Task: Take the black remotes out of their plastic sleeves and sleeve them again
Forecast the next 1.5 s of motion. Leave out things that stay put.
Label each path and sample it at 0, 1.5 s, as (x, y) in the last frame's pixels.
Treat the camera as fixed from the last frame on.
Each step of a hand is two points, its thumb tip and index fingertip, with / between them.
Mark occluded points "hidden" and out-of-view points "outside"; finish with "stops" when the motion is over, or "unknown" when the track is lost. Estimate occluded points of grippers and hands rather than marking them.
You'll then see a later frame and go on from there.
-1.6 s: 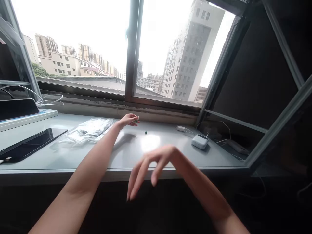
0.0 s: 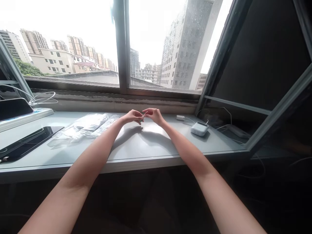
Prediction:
right hand: (143, 116)/(142, 113) (147, 114)/(150, 122)

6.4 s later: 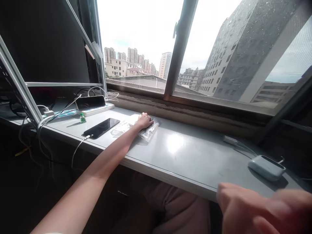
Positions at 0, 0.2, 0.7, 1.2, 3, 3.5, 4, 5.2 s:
black remote: (150, 130) (150, 130) (151, 132) (160, 120) (160, 110) (159, 113) stops
clear plastic sleeve: (149, 132) (149, 132) (150, 134) (161, 118) (160, 110) (159, 113) stops
left hand: (154, 121)/(150, 122) (156, 122)/(150, 124) (158, 124)/(151, 126) (164, 118)/(161, 121) (163, 114)/(161, 113) (164, 118)/(163, 117) (155, 108)/(157, 110) (146, 105)/(151, 106)
right hand: (217, 195)/(213, 187) (173, 135)/(175, 136) (159, 132)/(158, 134) (162, 123)/(159, 123) unknown

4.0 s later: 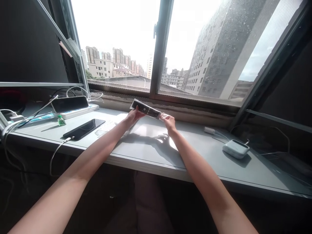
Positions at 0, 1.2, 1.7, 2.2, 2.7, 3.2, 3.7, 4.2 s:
black remote: (147, 110) (146, 110) (146, 112) (148, 111) (147, 117) (144, 124) (157, 114) (160, 124)
clear plastic sleeve: (147, 110) (146, 110) (138, 109) (140, 107) (142, 105) (130, 105) (143, 117) (150, 127)
left hand: (141, 106)/(142, 108) (131, 103)/(137, 104) (122, 101)/(127, 102) unknown
right hand: (159, 115)/(160, 117) (156, 119)/(157, 118) (159, 115)/(160, 115) (158, 117)/(158, 116) (150, 124)/(149, 125) (148, 133)/(147, 134) (157, 118)/(157, 114) (158, 124)/(157, 122)

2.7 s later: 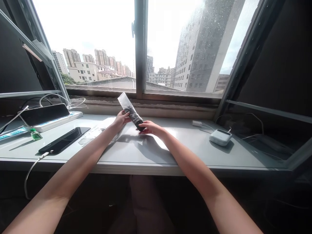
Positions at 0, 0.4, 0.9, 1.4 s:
black remote: (135, 118) (131, 127) (145, 115) (149, 124)
clear plastic sleeve: (128, 107) (116, 109) (131, 120) (139, 128)
left hand: (130, 113)/(128, 111) (116, 110)/(116, 109) (133, 118)/(129, 110) (141, 125)/(141, 124)
right hand: (139, 126)/(137, 126) (137, 135)/(136, 136) (144, 118)/(145, 114) (147, 124)/(147, 122)

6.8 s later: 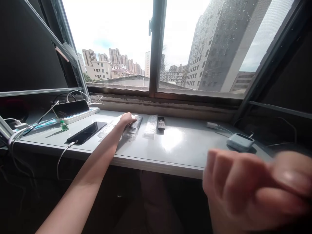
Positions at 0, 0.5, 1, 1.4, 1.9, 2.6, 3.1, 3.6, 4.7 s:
black remote in plastic sleeve: (134, 127) (138, 123) (142, 118) (146, 117) (148, 110) (150, 115) (147, 115) stops
right hand: (207, 154)/(193, 153) (153, 121)/(153, 124) (151, 120)/(149, 121) (154, 120)/(151, 120) (159, 118)/(152, 116) (156, 119)/(151, 119) (155, 123)/(148, 122) (153, 123)/(146, 122) (156, 121)/(151, 119)

